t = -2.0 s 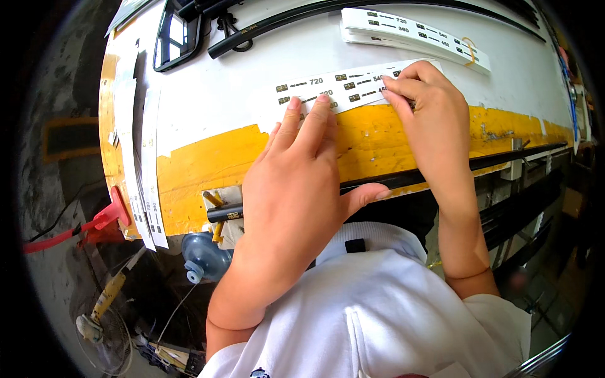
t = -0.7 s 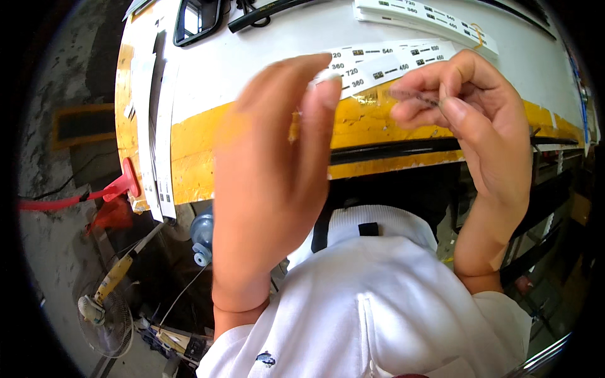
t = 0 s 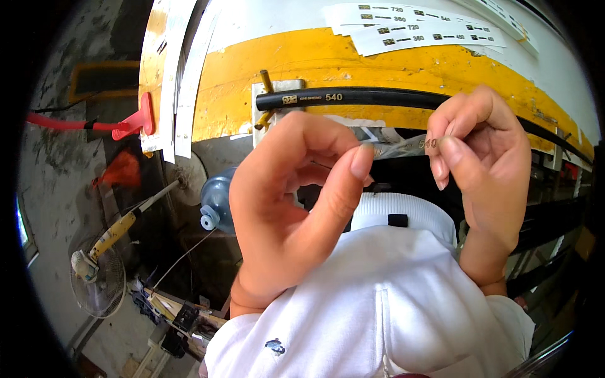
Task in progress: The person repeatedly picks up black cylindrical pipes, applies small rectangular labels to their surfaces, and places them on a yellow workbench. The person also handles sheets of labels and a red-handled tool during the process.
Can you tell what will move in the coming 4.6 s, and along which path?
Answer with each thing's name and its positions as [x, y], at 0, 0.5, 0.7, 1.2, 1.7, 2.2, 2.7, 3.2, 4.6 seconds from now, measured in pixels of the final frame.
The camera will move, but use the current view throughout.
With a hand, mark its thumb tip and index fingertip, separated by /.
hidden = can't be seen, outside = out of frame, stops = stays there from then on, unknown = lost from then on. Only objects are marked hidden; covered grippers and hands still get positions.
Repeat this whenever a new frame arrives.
small clear 540 label: [402, 148] [333, 146] [315, 116] [319, 101] [320, 102] [320, 107] [320, 107] [323, 107] [335, 108]
left hand: [366, 149]/[346, 150] [300, 148]/[281, 160] [281, 121]/[265, 135] [287, 112]/[274, 118] [289, 111]/[274, 120] [291, 113]/[274, 123] [294, 115]/[275, 125] [296, 115]/[276, 124] [291, 111]/[274, 121]
right hand: [443, 136]/[456, 127] [385, 151]/[392, 142] [364, 121]/[364, 104] [356, 104]/[350, 87] [359, 111]/[351, 86] [373, 116]/[363, 94] [365, 119]/[356, 89] [368, 121]/[360, 91] [365, 157]/[330, 106]

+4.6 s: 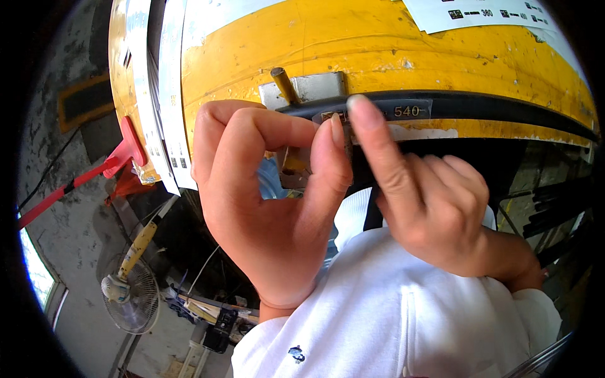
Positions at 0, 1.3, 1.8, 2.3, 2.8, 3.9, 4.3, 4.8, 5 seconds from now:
black pipe: [454, 105] [443, 100] [475, 104] [591, 237] [565, 222] hidden hidden hidden hidden
small clear 540 label: [386, 112] [367, 109] [365, 110] hidden hidden hidden hidden hidden hidden
left hand: [322, 125]/[301, 148] [275, 119]/[272, 122] [275, 122]/[264, 131] [469, 301]/[438, 273] [527, 216]/[534, 208] [530, 198]/[541, 192] [488, 174]/[503, 171] unknown
right hand: [419, 166]/[377, 108] [427, 163]/[383, 92] [459, 153]/[437, 94] unknown

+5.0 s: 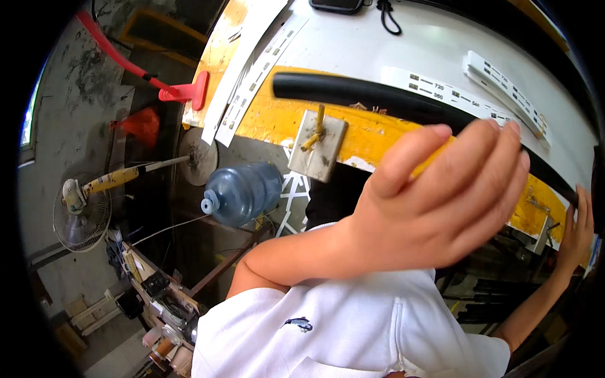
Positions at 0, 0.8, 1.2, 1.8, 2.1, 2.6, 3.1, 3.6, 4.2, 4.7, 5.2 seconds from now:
black pipe: [444, 114] [457, 179] [474, 182] stops
white label sheet: [454, 102] [454, 102] [454, 102] [463, 117] [460, 125] [451, 79] [275, 34] [270, 52] stops
left hand: [488, 178]/[496, 156] [429, 177]/[444, 161] [433, 193]/[442, 161] [423, 114]/[415, 94] [424, 120]/[412, 108] [423, 82]/[409, 77] [231, 91]/[230, 90] [458, 205]/[450, 143] [447, 194]/[444, 134] [447, 191]/[448, 131] [451, 189]/[441, 136]
right hand: [576, 206]/[577, 185] [525, 218]/[528, 203] [530, 201]/[531, 185] [503, 157]/[506, 145] [513, 187]/[517, 175] [518, 193]/[522, 180] [524, 178]/[523, 162] [489, 134]/[494, 117] [488, 132]/[493, 124] [489, 116]/[495, 115] [496, 131]/[494, 134]

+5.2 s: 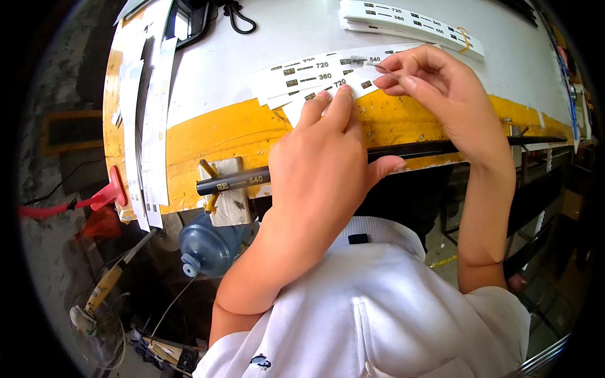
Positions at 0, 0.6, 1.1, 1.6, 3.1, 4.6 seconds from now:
small clear 540 label: [371, 63] [404, 194] [359, 222] [342, 225] [242, 181] [245, 181]
left hand: [384, 163]/[345, 114] [377, 189]/[364, 183] [344, 227]/[336, 220] [316, 233]/[303, 229] [226, 187]/[214, 198] [232, 189]/[217, 203]
right hand: [405, 76]/[406, 80] [436, 184]/[438, 174] [379, 226]/[391, 203] [366, 219]/[375, 209] [272, 176]/[256, 164] [281, 180]/[265, 170]

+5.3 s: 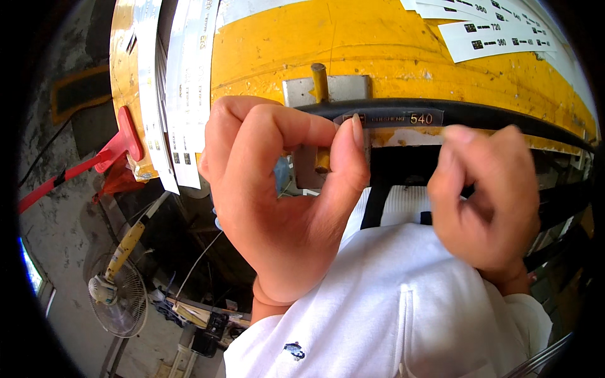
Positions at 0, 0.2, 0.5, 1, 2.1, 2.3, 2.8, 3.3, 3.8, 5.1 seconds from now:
black pipe: [458, 114] [458, 114] [458, 114] [458, 114] [474, 117] [479, 118] [492, 120] [479, 117] [485, 122] [564, 224]
small clear 540 label: [389, 119] [391, 118] [382, 121] [380, 115] [397, 112] [398, 109] [385, 112] [394, 108] [405, 114] hidden
left hand: [341, 126]/[315, 150] [336, 127]/[313, 147] [333, 126]/[314, 149] [302, 121]/[286, 124] [319, 121]/[303, 127] [318, 121]/[301, 123] [317, 120]/[299, 127] [314, 120]/[300, 120] [319, 124]/[298, 121] [508, 243]/[512, 238]
right hand: [453, 149]/[441, 124] [407, 173]/[376, 118] [444, 170]/[431, 111] [448, 165]/[428, 105] [442, 170]/[423, 106] [414, 170]/[362, 102] [424, 170]/[402, 101] [430, 165]/[400, 100] [494, 157]/[512, 103] [584, 232]/[590, 238]

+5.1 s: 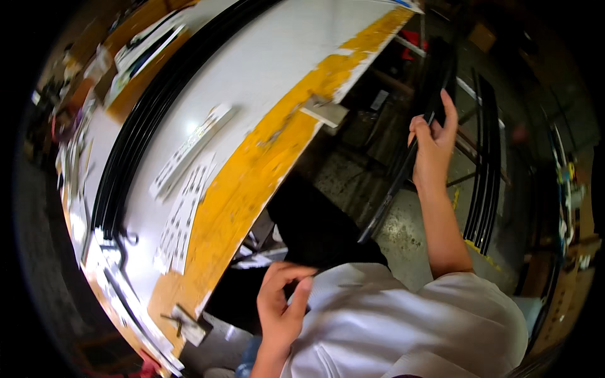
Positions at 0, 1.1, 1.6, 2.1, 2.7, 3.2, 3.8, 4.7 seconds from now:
black pipe: hidden hidden hidden hidden [191, 128] [209, 244] [218, 248] [213, 230]
left hand: [311, 279]/[311, 273] [336, 276]/[347, 243] [210, 324]/[193, 312] [189, 307]/[180, 298] [136, 275]/[111, 260] [180, 318]/[168, 313] [193, 313]/[172, 305] [179, 281]/[172, 272]
right hand: [418, 118]/[437, 97] [382, 80]/[377, 74] [191, 84]/[172, 81] [180, 66]/[161, 65] [212, 51]/[188, 54] [295, 110]/[273, 110] [293, 152]/[276, 153] [207, 178]/[195, 173]

